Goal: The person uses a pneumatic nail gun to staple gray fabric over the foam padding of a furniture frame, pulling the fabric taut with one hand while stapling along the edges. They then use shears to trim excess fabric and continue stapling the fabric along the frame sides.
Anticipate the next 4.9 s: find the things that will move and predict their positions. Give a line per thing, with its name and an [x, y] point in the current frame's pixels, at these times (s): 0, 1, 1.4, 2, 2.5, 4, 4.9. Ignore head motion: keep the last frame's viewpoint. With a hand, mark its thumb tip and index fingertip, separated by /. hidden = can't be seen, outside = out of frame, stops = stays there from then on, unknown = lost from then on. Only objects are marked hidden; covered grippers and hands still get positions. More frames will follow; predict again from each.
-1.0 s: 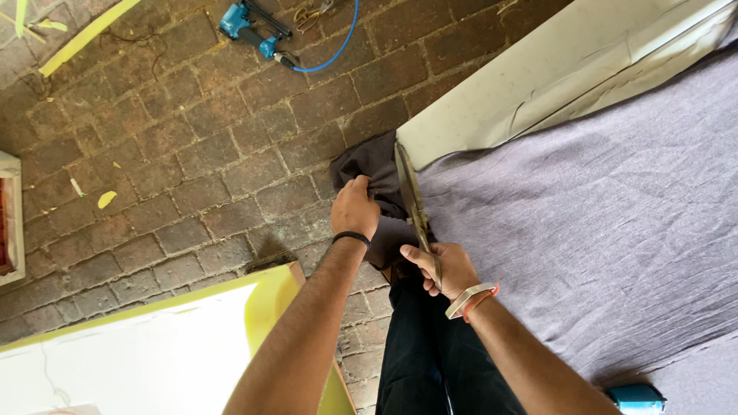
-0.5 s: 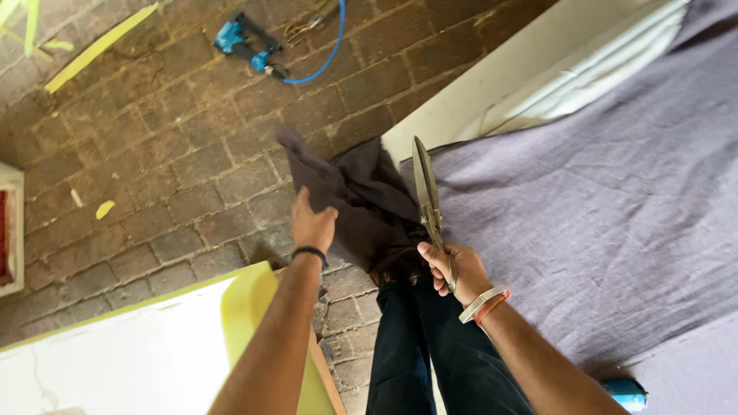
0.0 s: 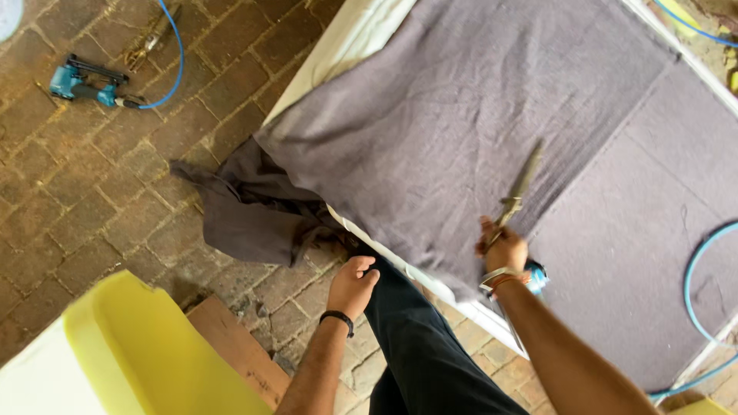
large metal shears: [515, 198] [570, 203] stops
blue pneumatic staple gun: [533, 278] [533, 278] [533, 278] [533, 278] [533, 278] [516, 273] [507, 286]
large gray fabric sheet: [461, 133] [461, 169] [466, 165] [475, 165] [479, 163] [483, 174] [484, 176]
left hand: [372, 272]/[367, 260] [462, 285]/[451, 289] [465, 281]/[457, 279] [474, 269]/[461, 271] [475, 272]/[472, 277] [465, 279]/[461, 286] [465, 279]/[452, 290]
right hand: [482, 220]/[478, 234] [513, 240]/[500, 231] [467, 262]/[454, 272] [471, 277]/[457, 276] [474, 266]/[468, 265] [521, 297]/[521, 277] [531, 297]/[501, 274]

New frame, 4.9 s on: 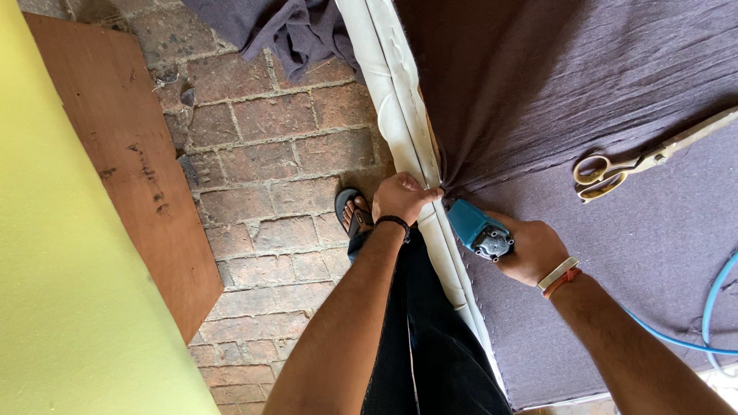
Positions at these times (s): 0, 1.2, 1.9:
blue pneumatic staple gun: [482, 231] [456, 224] [512, 207]
large gray fabric sheet: [553, 81] [566, 38] [581, 49]
left hand: [441, 195]/[420, 199] [405, 182]/[416, 169] [421, 160]/[402, 149]
right hand: [500, 256]/[485, 214] [455, 248]/[464, 240] [484, 218]/[488, 227]

